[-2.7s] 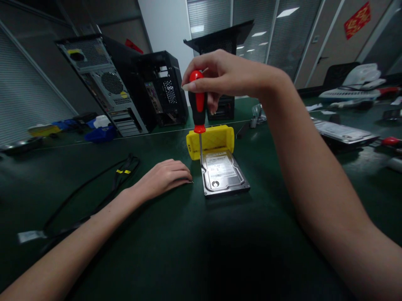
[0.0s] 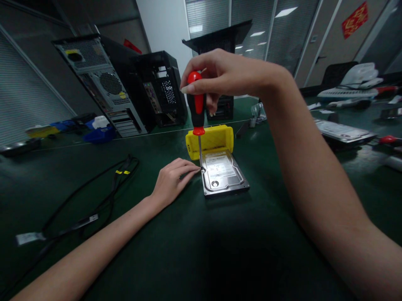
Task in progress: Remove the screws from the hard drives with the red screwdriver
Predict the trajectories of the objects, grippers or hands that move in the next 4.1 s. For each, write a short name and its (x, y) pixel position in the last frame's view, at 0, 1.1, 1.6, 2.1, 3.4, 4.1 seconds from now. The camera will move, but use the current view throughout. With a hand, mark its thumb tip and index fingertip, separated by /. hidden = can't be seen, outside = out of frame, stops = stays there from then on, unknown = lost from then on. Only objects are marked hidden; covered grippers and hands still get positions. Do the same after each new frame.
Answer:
left hand: (195, 173)/(199, 170) (197, 174)/(200, 171) (198, 174)/(200, 171) (198, 173)/(201, 171) (198, 174)/(200, 170) (210, 167)/(203, 172)
right hand: (187, 92)/(182, 90) (182, 97)/(179, 93) (183, 94)/(179, 91) (181, 97)/(177, 92) (166, 95)/(187, 101) (169, 94)/(187, 102)

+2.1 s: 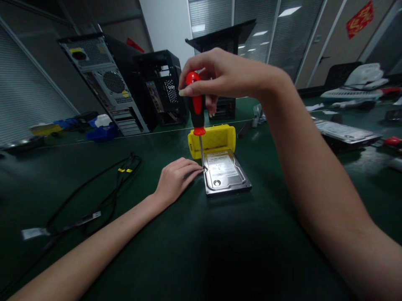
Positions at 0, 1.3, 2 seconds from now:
left hand: (200, 172)/(202, 170) (199, 173)/(202, 169) (211, 166)/(204, 172)
right hand: (184, 97)/(180, 92) (169, 94)/(190, 101) (172, 93)/(190, 102)

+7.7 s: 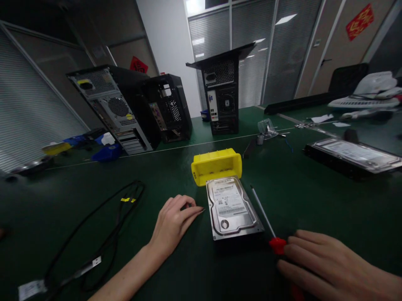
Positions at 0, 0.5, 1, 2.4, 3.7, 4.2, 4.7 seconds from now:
red and black screwdriver: (280, 247) (297, 229) hidden (263, 129) (234, 148) stops
small silver screw: (204, 210) (206, 201) (209, 193) (212, 201) hidden hidden hidden
left hand: (198, 210)/(203, 209) (201, 209)/(206, 208) (203, 196)/(209, 193) (203, 208)/(211, 201) (207, 204)/(207, 217) stops
right hand: (307, 273)/(278, 268) (304, 242)/(291, 237) unknown

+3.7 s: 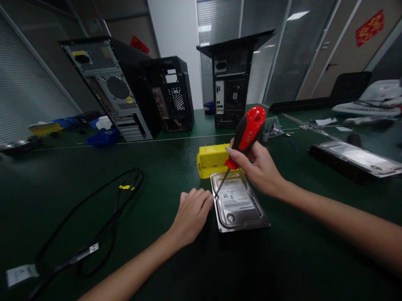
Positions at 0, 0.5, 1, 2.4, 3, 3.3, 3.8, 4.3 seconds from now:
red and black screwdriver: (242, 142) (242, 143) (241, 143) (230, 143) (233, 140) (236, 139) (235, 140) (233, 142)
small silver screw: hidden hidden hidden hidden hidden (216, 197) (212, 198) (208, 199)
left hand: (212, 196)/(211, 210) (213, 197)/(211, 209) (212, 197)/(212, 209) (212, 197)/(211, 210) (212, 198)/(211, 202) (213, 200)/(213, 197) (205, 203)/(208, 195) (200, 198)/(204, 195)
right hand: (227, 153)/(228, 153) (226, 155)/(227, 154) (224, 157)/(226, 154) (214, 160)/(216, 155) (217, 157)/(220, 152) stops

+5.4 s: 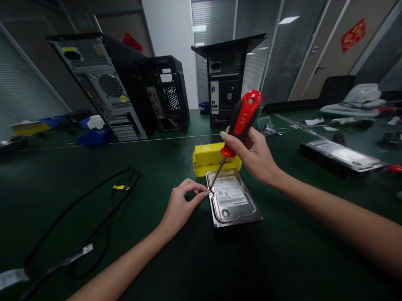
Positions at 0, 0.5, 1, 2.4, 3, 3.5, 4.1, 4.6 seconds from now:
red and black screwdriver: (237, 130) (230, 138) (230, 140) (233, 135) (230, 140) (233, 137) (236, 133) (233, 136)
small silver screw: (210, 191) (212, 195) (212, 195) hidden (197, 195) (203, 195) (211, 194) (211, 193)
left hand: (208, 191)/(209, 193) (212, 196)/(211, 197) (208, 195)/(212, 194) (199, 191)/(202, 190) (188, 198)/(192, 193) (192, 195)/(196, 197) (208, 195)/(211, 195) (204, 194)/(210, 194)
right hand: (222, 139)/(225, 139) (215, 150)/(219, 147) (214, 153)/(217, 148) (217, 147)/(221, 146) (215, 151)/(219, 148) (217, 148)/(221, 146) (218, 144)/(222, 142) (217, 147)/(222, 145)

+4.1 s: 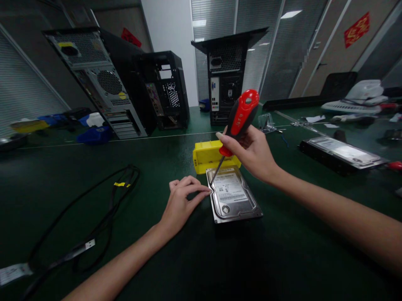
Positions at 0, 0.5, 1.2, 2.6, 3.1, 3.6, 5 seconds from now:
red and black screwdriver: (236, 129) (233, 132) (232, 136) (227, 138) (220, 138) (213, 140) (212, 136)
right hand: (218, 140)/(222, 138) (217, 143)/(222, 142) (216, 148)/(220, 145) (211, 151)/(216, 146) (205, 154)/(210, 148) (195, 159)/(207, 150) (193, 146)/(197, 111)

